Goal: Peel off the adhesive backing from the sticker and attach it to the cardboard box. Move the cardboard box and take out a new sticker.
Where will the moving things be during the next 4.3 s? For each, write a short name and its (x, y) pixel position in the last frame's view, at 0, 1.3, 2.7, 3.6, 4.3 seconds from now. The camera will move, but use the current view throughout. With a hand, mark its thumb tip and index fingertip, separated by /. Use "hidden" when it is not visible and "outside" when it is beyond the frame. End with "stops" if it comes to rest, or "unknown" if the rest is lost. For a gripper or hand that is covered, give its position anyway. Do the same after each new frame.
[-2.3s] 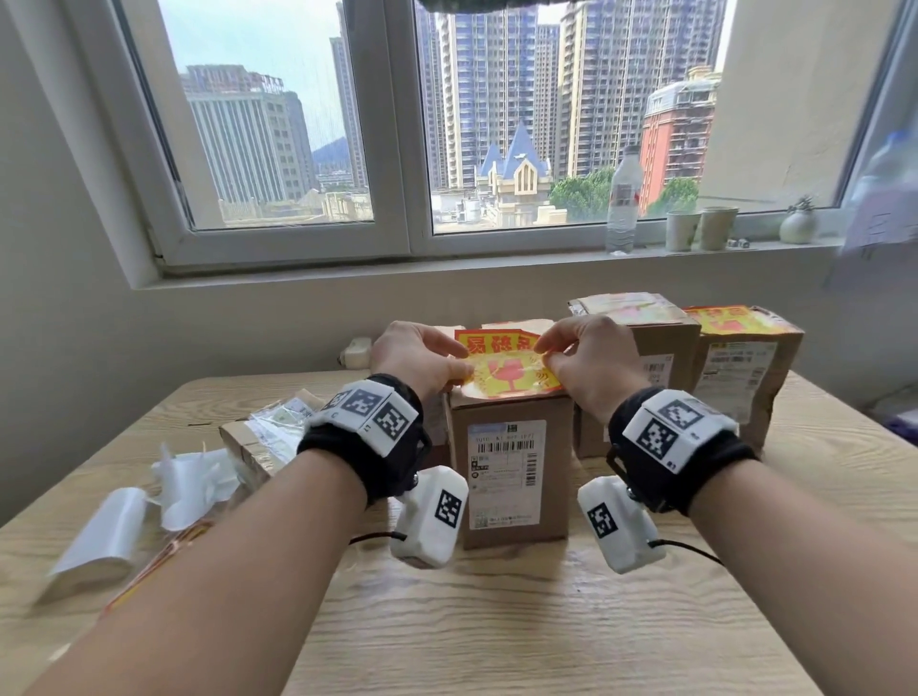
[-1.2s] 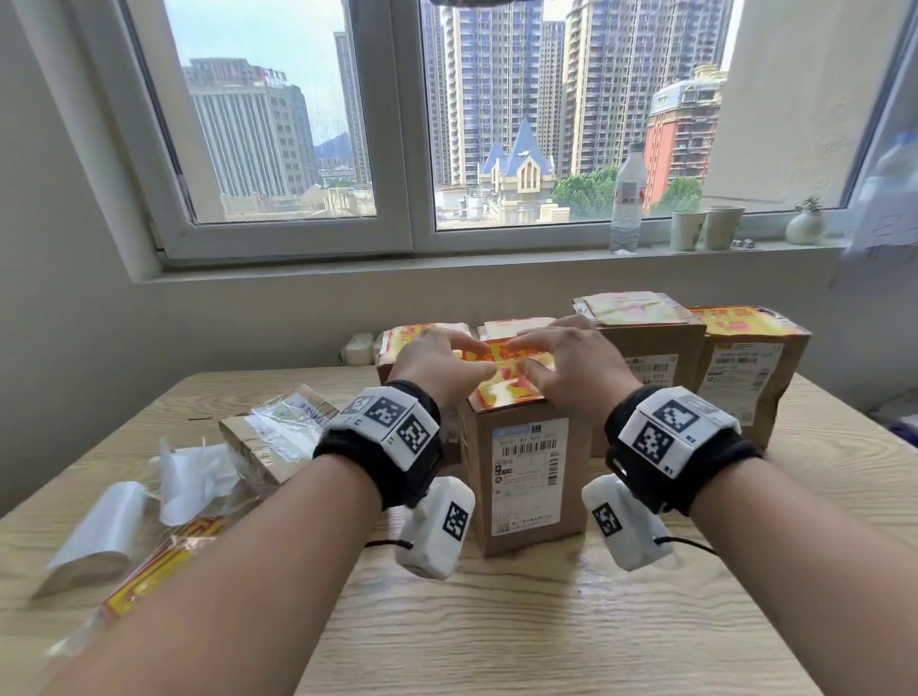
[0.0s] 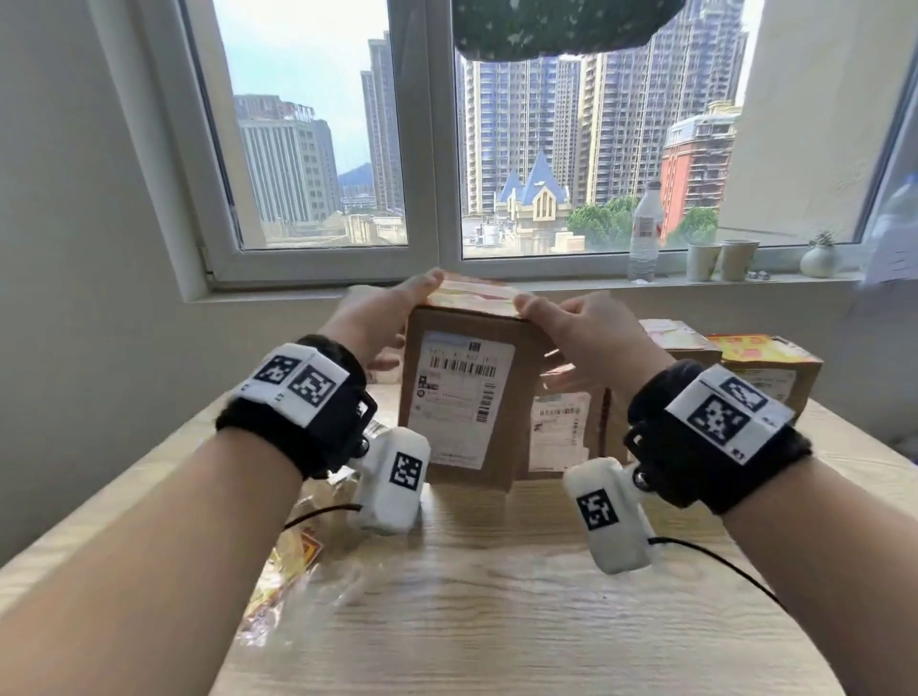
small cardboard box with blue-marked label: (468, 387) (368, 353) (365, 370) stops
taped cardboard box with white label: (338, 436) (338, 436) (312, 451) (292, 391) (545, 466)
yellow and red fragile sticker: (475, 294) (368, 310) (375, 344) stops
left hand: (439, 267)/(430, 310) (369, 311)/(357, 317) (293, 427)/(278, 428) (295, 343)/(269, 328) (523, 409)/(521, 382)
right hand: (514, 298)/(523, 344) (391, 339)/(403, 308) (354, 428)/(371, 424) (369, 410)/(402, 378) (559, 455)/(580, 366)

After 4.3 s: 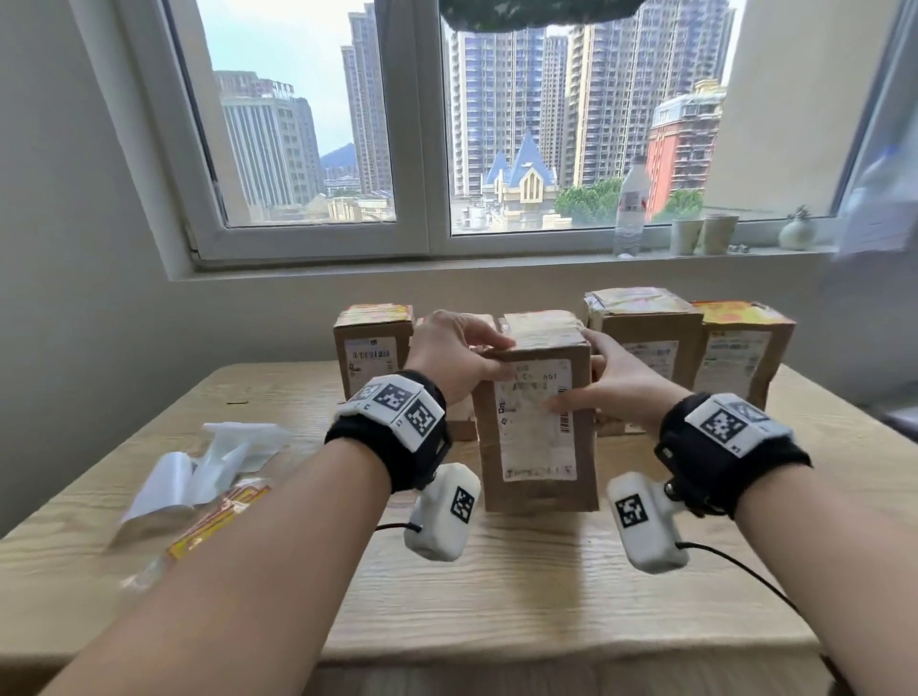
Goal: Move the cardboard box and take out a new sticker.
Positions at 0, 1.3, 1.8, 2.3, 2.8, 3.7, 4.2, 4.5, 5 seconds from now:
small cardboard box with blue-marked label: (373, 349) (384, 365) (383, 369) (376, 383) (368, 385) stops
taped cardboard box with white label: (536, 416) (508, 430) (512, 424) (508, 427) (501, 438) stops
yellow and red fragile sticker: (374, 313) (382, 315) (391, 317) (381, 332) (372, 332) stops
clear plastic bag of stickers: (215, 524) (215, 524) (215, 524) (215, 524) (215, 524) (263, 531) (266, 529) stops
left hand: (515, 368)/(513, 342) (370, 336)/(374, 321) (387, 353)/(368, 322) (360, 369)/(382, 323) (333, 355)/(339, 314) (258, 542)/(244, 509) (257, 532)/(235, 507) (258, 540)/(234, 504) (244, 548)/(251, 507)
right hand: (549, 411)/(568, 329) (505, 428)/(473, 349) (506, 424)/(473, 347) (508, 426)/(471, 350) (428, 362)/(431, 322) (338, 522)/(334, 500) (333, 496)/(335, 486) (355, 493)/(346, 490) (339, 512)/(337, 502)

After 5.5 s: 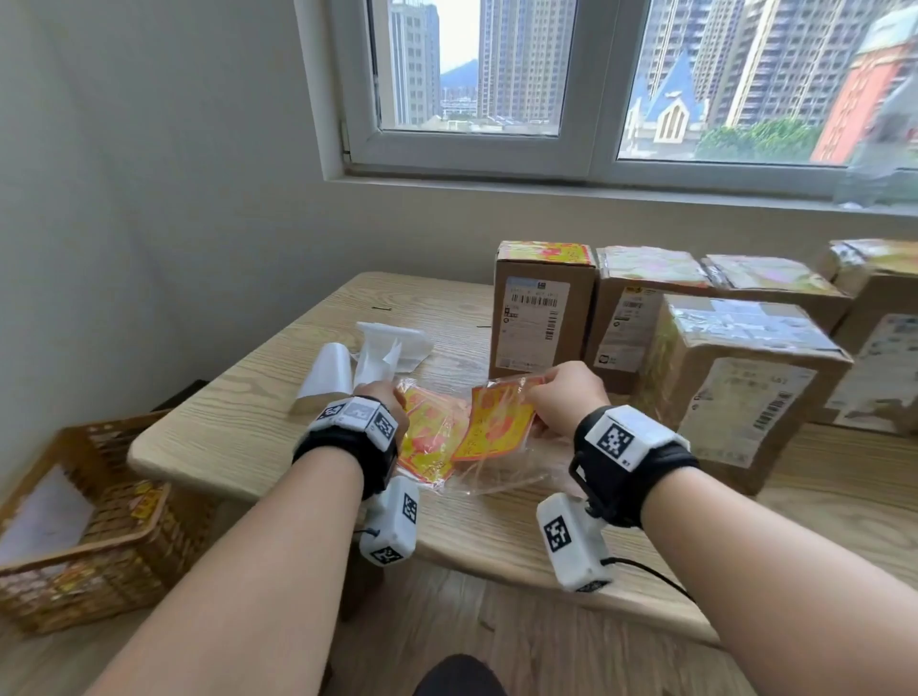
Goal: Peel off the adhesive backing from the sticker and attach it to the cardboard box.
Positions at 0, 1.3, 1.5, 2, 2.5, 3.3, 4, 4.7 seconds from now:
yellow and red fragile sticker: (498, 419) (696, 286) (698, 287) (700, 316) (708, 339) (662, 271) (716, 233) (685, 297)
clear plastic bag of stickers: (448, 438) (483, 449) stops
left hand: (394, 430)/(401, 412) (610, 334)/(621, 333) (614, 333)/(626, 330) (637, 282)/(648, 284) (665, 277)/(664, 278) (588, 259)/(619, 260) (678, 293)/(675, 300) (662, 282)/(665, 280)
right hand: (535, 395)/(525, 404) (751, 253)/(742, 259) (754, 254)/(747, 261) (659, 261)/(654, 267) (682, 270)/(666, 270) (687, 281)/(722, 227) (705, 267)/(759, 238) (681, 257)/(677, 254)

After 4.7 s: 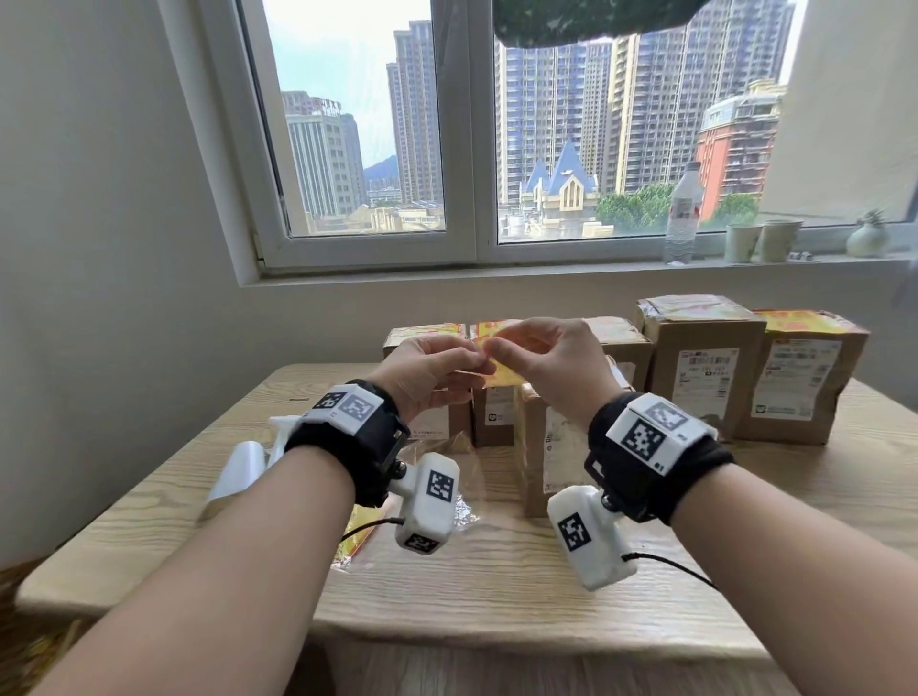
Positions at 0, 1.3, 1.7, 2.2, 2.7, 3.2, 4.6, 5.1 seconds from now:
yellow and red fragile sticker: (501, 367) (437, 333) (480, 312) (577, 324) (569, 331) (569, 351) (561, 374) (560, 367)
left hand: (485, 358)/(488, 356) (338, 402)/(326, 398) (456, 320)/(454, 311) (546, 335)/(544, 321) (533, 344)/(537, 332) (533, 353)/(538, 347) (551, 373)/(527, 351) (501, 421)/(527, 373)
right hand: (485, 341)/(490, 337) (465, 335)/(467, 330) (516, 316)/(518, 305) (607, 318)/(616, 305) (597, 335)/(603, 324) (596, 348)/(597, 332) (583, 367)/(585, 351) (604, 350)/(617, 396)

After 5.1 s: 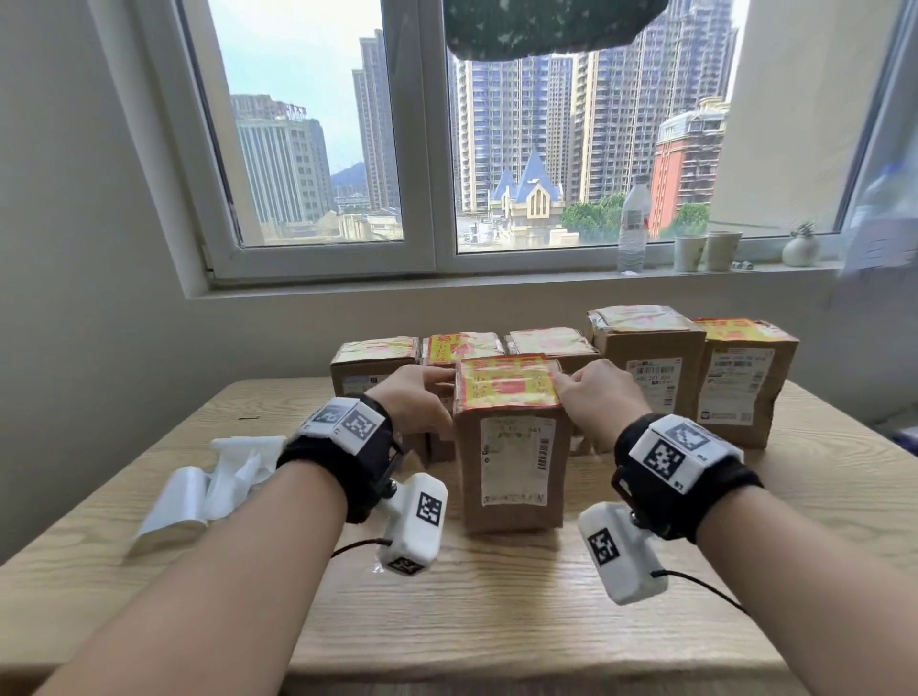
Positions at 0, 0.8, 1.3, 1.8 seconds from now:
taped cardboard box with white label: (509, 448) (236, 340) (310, 399) (313, 414)
yellow and red fragile sticker: (506, 382) (205, 265) (290, 342) (295, 356)
left hand: (447, 439)/(475, 388) (168, 332)/(161, 270) (262, 391)/(262, 343) (256, 409)/(274, 367)
right hand: (549, 363)/(564, 408) (327, 279)/(325, 299) (362, 346)/(355, 348) (365, 350)/(356, 354)

